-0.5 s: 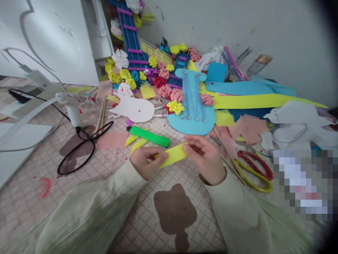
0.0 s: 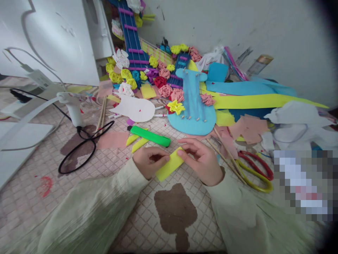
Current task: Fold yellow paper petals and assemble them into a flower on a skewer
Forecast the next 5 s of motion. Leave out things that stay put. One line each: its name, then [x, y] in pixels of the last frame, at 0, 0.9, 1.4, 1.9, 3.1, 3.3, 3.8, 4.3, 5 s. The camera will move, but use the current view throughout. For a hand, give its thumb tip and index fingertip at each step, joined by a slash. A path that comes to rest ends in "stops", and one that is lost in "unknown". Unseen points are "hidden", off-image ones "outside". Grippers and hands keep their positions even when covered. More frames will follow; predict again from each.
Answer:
yellow paper square: [170, 164] [171, 161] [170, 158] [169, 155] [172, 161] [172, 163] [172, 165] [173, 159] [169, 167]
left hand: [170, 158]/[169, 160] [168, 154]/[167, 155] [166, 151]/[166, 151] [165, 149]/[164, 149] [169, 152]/[169, 158] [174, 155]/[171, 159] [171, 155]/[170, 159] [168, 156]/[170, 156] [173, 156]/[172, 155]
right hand: [180, 152]/[178, 143] [180, 150]/[182, 152] [176, 152]/[176, 155] [171, 158]/[171, 159] [182, 148]/[180, 149] [183, 151]/[180, 148] [182, 152]/[179, 149] [178, 158]/[177, 151] [180, 152]/[180, 151]

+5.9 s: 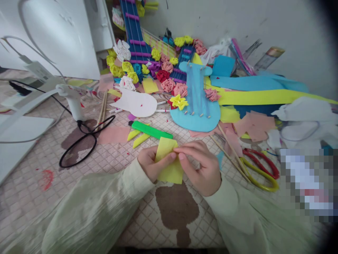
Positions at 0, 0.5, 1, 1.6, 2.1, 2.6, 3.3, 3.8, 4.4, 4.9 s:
yellow paper square: [169, 162] [172, 165] [172, 165] [170, 164] [170, 163] [169, 161] [175, 171] [172, 174] stops
left hand: [177, 155]/[175, 157] [178, 158]/[176, 162] [177, 161]/[176, 164] [176, 158]/[173, 164] [174, 157]/[171, 154] [172, 155]/[170, 152] [174, 153]/[174, 154] [168, 156]/[168, 157] [170, 164]/[174, 162] [171, 161]/[173, 160]
right hand: [182, 156]/[175, 152] [178, 152]/[177, 152] [180, 151]/[177, 151] [178, 152]/[177, 150] [176, 155]/[177, 155] [177, 157]/[177, 155] [180, 154]/[178, 157] [179, 159]/[177, 159] [180, 159]/[177, 161] unknown

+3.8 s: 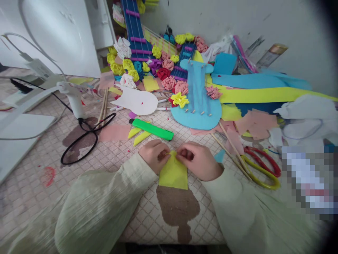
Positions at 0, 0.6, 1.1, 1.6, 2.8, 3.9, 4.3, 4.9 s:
yellow paper square: [173, 171] [175, 172] [175, 173] [175, 173] [177, 172] [174, 170] [170, 153] [172, 161]
left hand: [169, 154]/[169, 154] [171, 162]/[175, 160] [172, 159]/[174, 158] [171, 159]/[175, 155] [175, 172]/[168, 163] [170, 162]/[171, 164] [169, 147]/[167, 148] [176, 155]/[176, 157]

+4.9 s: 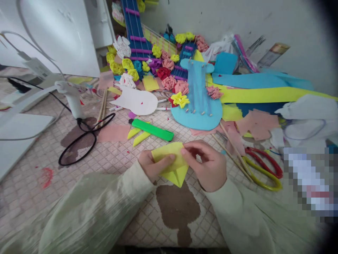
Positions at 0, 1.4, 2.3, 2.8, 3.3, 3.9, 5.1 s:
left hand: [176, 157]/[176, 159] [179, 164]/[176, 162] [179, 166]/[176, 165] [178, 165]/[174, 165] [176, 161]/[173, 163] [173, 160]/[171, 160] [167, 153]/[168, 153]
right hand: [184, 152]/[183, 150] [177, 156]/[177, 156] [177, 156]/[176, 156] [178, 154]/[176, 155] [177, 157]/[175, 155] [178, 157]/[177, 160] [181, 153]/[178, 151]

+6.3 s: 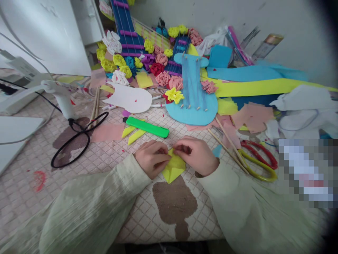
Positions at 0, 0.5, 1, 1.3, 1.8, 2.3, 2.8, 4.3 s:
yellow paper square: [173, 167] [173, 167] [173, 168] [173, 168] [174, 168] [173, 166] [173, 164] [174, 174]
left hand: [167, 159]/[172, 159] [167, 160]/[172, 160] [167, 160]/[172, 161] [167, 160]/[172, 161] [168, 165]/[172, 161] [178, 184]/[172, 161] [175, 182]/[171, 162] [163, 152]/[165, 145]
right hand: [177, 151]/[174, 150] [176, 151]/[171, 153] [174, 152]/[171, 153] [173, 151]/[171, 153] [173, 151]/[170, 153] [173, 149]/[170, 150] [172, 147]/[171, 145] [175, 158]/[173, 159]

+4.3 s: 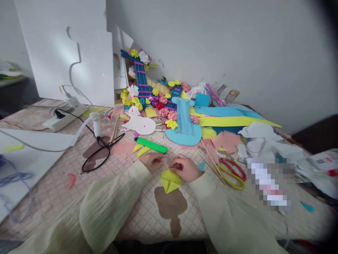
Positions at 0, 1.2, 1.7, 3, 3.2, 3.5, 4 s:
yellow paper square: [171, 181] [166, 159] [167, 162] stops
left hand: [163, 163]/[164, 158] [160, 155]/[160, 156] [162, 165]/[165, 165] [164, 167]/[163, 169] stops
right hand: [172, 168]/[170, 168] [176, 165]/[172, 157] [174, 167]/[173, 167] [173, 168]/[175, 168] stops

